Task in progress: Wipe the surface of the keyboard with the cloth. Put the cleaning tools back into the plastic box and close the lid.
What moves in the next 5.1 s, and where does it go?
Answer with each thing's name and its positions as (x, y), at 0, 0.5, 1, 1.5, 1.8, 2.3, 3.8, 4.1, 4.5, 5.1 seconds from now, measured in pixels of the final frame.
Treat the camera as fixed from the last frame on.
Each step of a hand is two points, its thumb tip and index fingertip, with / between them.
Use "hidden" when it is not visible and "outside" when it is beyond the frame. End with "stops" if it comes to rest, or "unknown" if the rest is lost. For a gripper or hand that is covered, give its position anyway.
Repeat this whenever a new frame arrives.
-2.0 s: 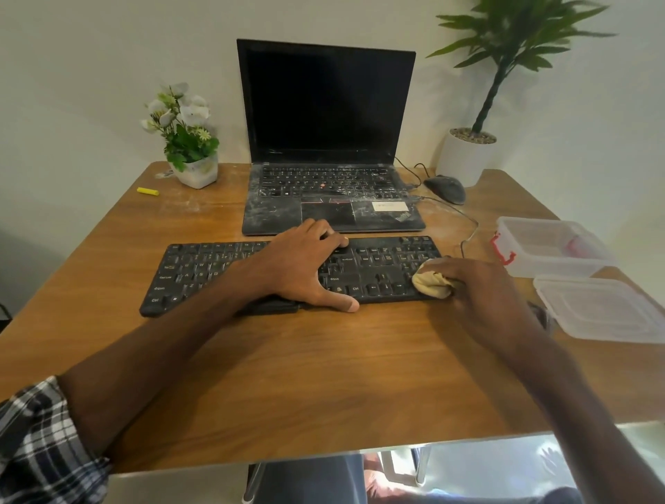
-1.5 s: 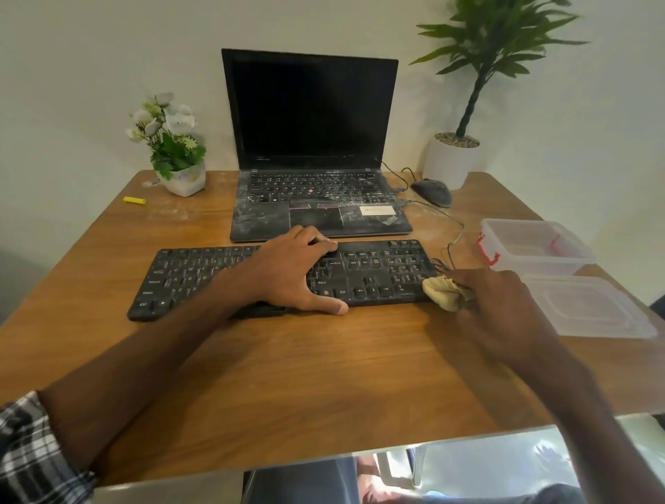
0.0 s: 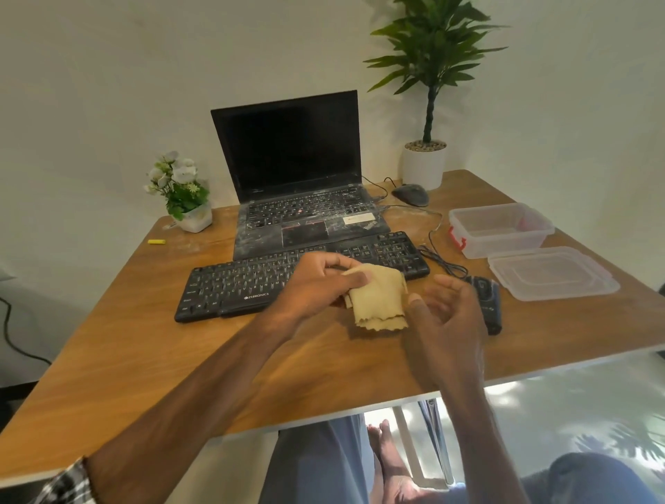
yellow cleaning cloth: (378, 297) (379, 290) (378, 306) (356, 308) (361, 311) (377, 313) (485, 230) (486, 233) (487, 229) (489, 215)
left hand: (367, 277)/(363, 271) (373, 258)/(373, 275) (357, 284)/(359, 286) (356, 264)/(359, 277) (357, 265)/(366, 279) (365, 280)/(373, 274) (456, 265)/(455, 269) (456, 272)/(456, 274) (457, 273)/(458, 275) (453, 281)/(458, 283)
right hand: (414, 292)/(431, 278) (379, 304)/(380, 294) (412, 281)/(405, 274) (363, 280)/(366, 271) (367, 278)/(366, 271) (403, 274)/(402, 258) (514, 220)/(513, 211) (506, 230)/(516, 213) (499, 223)/(508, 211) (482, 260)/(492, 257)

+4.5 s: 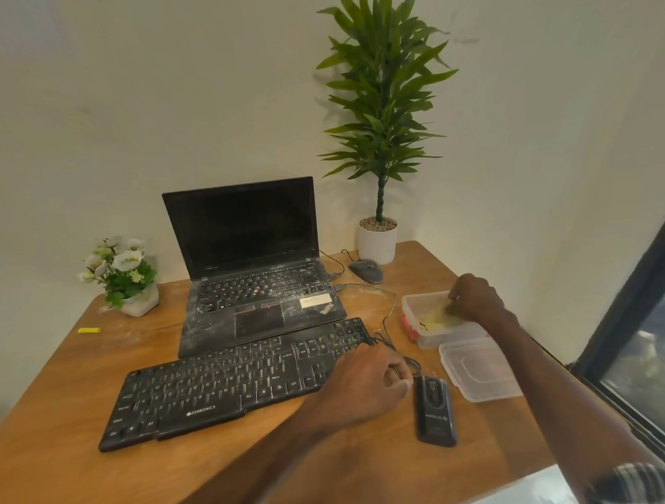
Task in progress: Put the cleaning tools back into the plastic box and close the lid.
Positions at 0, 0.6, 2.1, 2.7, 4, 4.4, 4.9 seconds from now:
black cleaning brush tool: (434, 410) (434, 410) (443, 308) stops
left hand: (409, 381)/(411, 381) (407, 387)/(411, 387) (424, 349)/(425, 330) (411, 355)/(422, 334) (405, 346)/(414, 337) (408, 351)/(416, 338) (404, 348)/(417, 331)
right hand: (447, 310)/(454, 297) (432, 362)/(441, 358) (435, 306)/(459, 307) (436, 304)/(443, 302) (437, 308)/(444, 303) (441, 307)/(448, 304) (434, 306)/(450, 294)

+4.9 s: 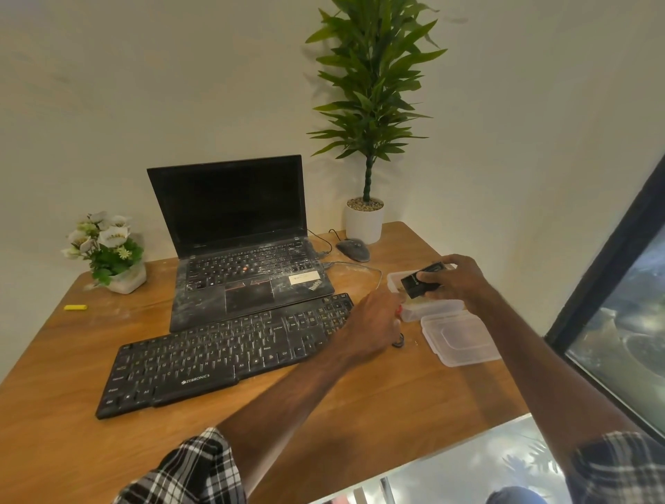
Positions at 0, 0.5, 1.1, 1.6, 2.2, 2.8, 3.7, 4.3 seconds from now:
black external keyboard: (237, 349) (237, 349) (237, 349) (242, 347) (250, 333) (251, 253) (245, 257) (242, 260)
left hand: (389, 318)/(402, 303) (397, 326)/(399, 306) (376, 320)/(378, 299) (256, 382)/(232, 336) (206, 385)/(112, 349) (212, 283)/(156, 269) (207, 286)/(157, 267) (370, 324)/(367, 323)
right hand: (418, 280)/(433, 270) (413, 282)/(433, 277) (387, 276)/(390, 273) (324, 346)/(349, 317) (325, 344)/(354, 296) (309, 261)/(333, 230) (306, 264)/(320, 243) (447, 313)/(443, 307)

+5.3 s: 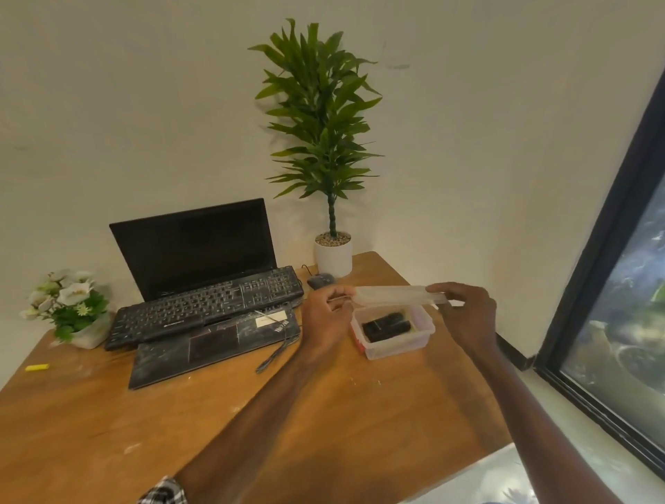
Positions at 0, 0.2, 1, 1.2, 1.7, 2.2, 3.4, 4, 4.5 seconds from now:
black cleaning brush tool: (387, 326) (387, 326) (387, 326) (387, 326) (387, 326) (387, 326) (386, 326) (367, 247) (366, 270)
clear plastic box with red latches: (392, 331) (392, 331) (392, 331) (392, 331) (392, 331) (392, 337) (389, 332) (371, 252) (369, 274)
clear plastic lid: (393, 296) (392, 313) (389, 317) (388, 318) (391, 320) (392, 323) (390, 322) (372, 243) (369, 266)
left hand: (349, 305)/(352, 293) (348, 321)/(358, 312) (359, 328)/(350, 331) (365, 330)/(357, 331) (365, 329)/(355, 335) (369, 333)/(353, 340) (363, 328)/(354, 333) (355, 257)/(349, 255) (349, 291)/(350, 288)
right hand: (440, 298)/(432, 290) (432, 322)/(426, 307) (422, 317)/(424, 307) (419, 318)/(425, 310) (434, 318)/(432, 310) (434, 329)/(431, 318) (426, 320)/(433, 322) (391, 250)/(403, 247) (389, 278)/(398, 293)

